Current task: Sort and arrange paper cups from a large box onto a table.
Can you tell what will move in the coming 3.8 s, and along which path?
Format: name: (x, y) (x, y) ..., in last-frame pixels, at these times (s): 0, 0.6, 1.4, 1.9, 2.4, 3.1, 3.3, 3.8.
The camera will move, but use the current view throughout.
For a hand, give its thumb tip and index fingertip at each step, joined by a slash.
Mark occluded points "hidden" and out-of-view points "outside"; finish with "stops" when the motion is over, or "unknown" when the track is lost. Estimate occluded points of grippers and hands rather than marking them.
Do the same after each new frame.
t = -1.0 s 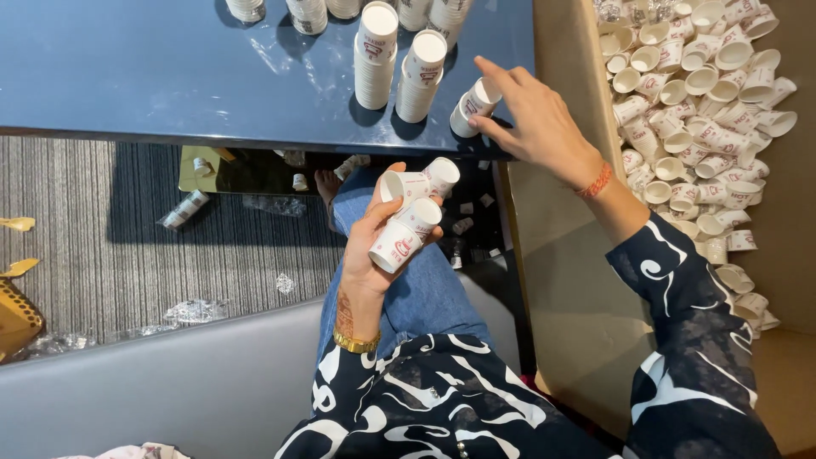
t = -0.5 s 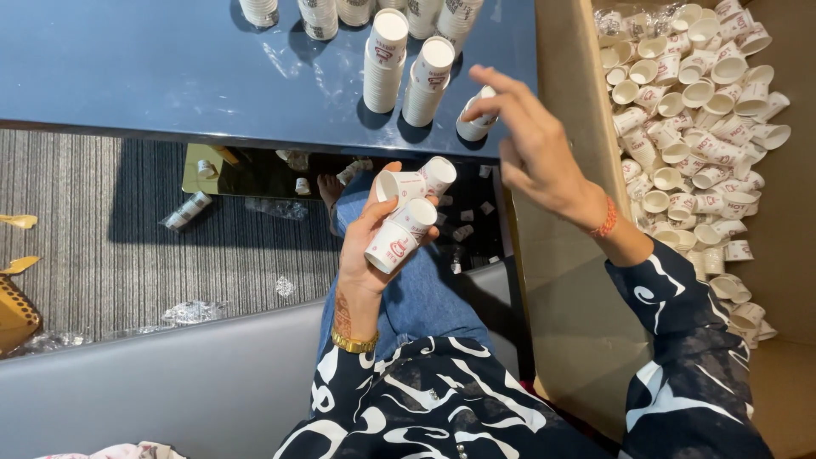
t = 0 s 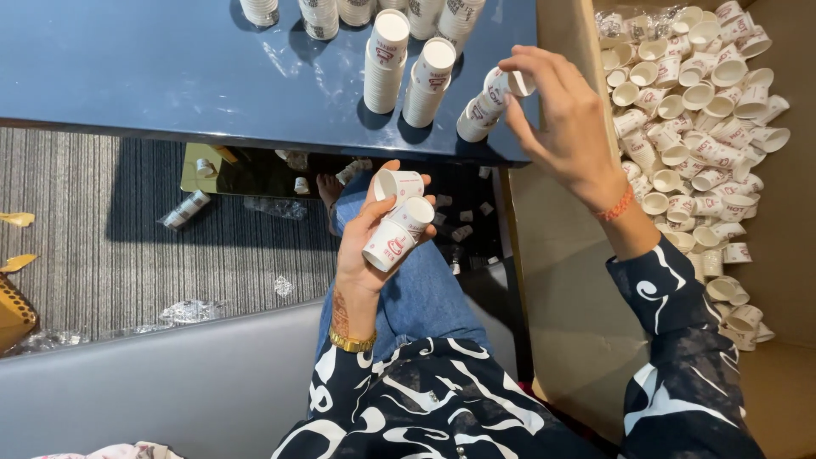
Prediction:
white printed paper cup: (507, 84) (470, 114) hidden hidden hidden hidden hidden hidden
white printed paper cup: (398, 186) (404, 186) (496, 85) (477, 104) (477, 104) hidden hidden hidden
white printed paper cup: (412, 215) (417, 216) (425, 208) (421, 199) (432, 189) (474, 102) (468, 106) hidden
white printed paper cup: hidden hidden hidden hidden hidden (413, 182) (410, 181) (495, 82)
white printed paper cup: (388, 245) (393, 245) (404, 252) (399, 256) (402, 258) (393, 245) (395, 245) (393, 226)
left hand: (387, 196)/(395, 163) (388, 191)/(407, 158) (403, 195)/(433, 179) (391, 183)/(435, 179) (403, 188)/(428, 186) (387, 182)/(409, 170) (385, 181)/(407, 175) (375, 182)/(402, 172)
right hand: (507, 103)/(503, 70) (455, 152)/(446, 100) (492, 105)/(496, 52) (463, 133)/(467, 69) (453, 199)/(442, 159) (483, 115)/(476, 82) (453, 155)/(450, 115) (495, 102)/(495, 62)

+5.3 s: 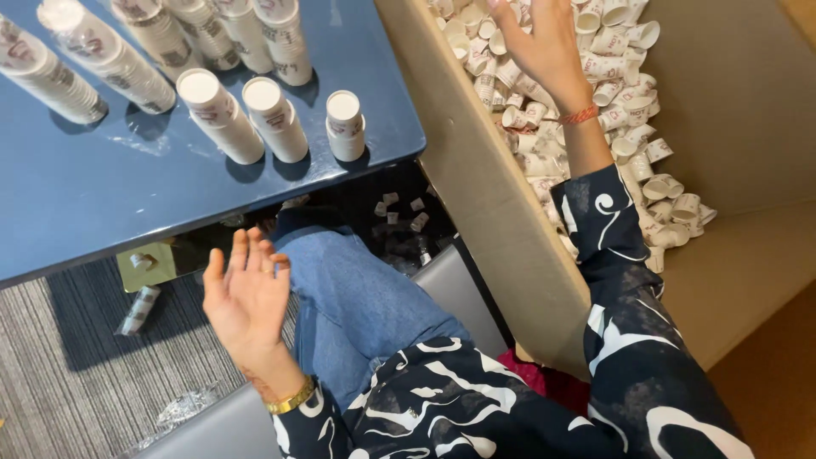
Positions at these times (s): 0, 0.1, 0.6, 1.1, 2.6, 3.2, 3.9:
handful of white paper cups: hidden hidden hidden hidden outside outside (271, 276)
left hand: (216, 254)/(240, 235) (191, 259)/(217, 240) (176, 246)/(179, 224) (188, 245)/(189, 215) (208, 240)/(204, 210) (205, 253)/(210, 231) (224, 296)/(271, 237)
right hand: (494, 8)/outside (517, 20)/outside (496, 25)/outside (476, 44)/outside (485, 30)/outside (552, 2)/outside (308, 311)/(231, 301)

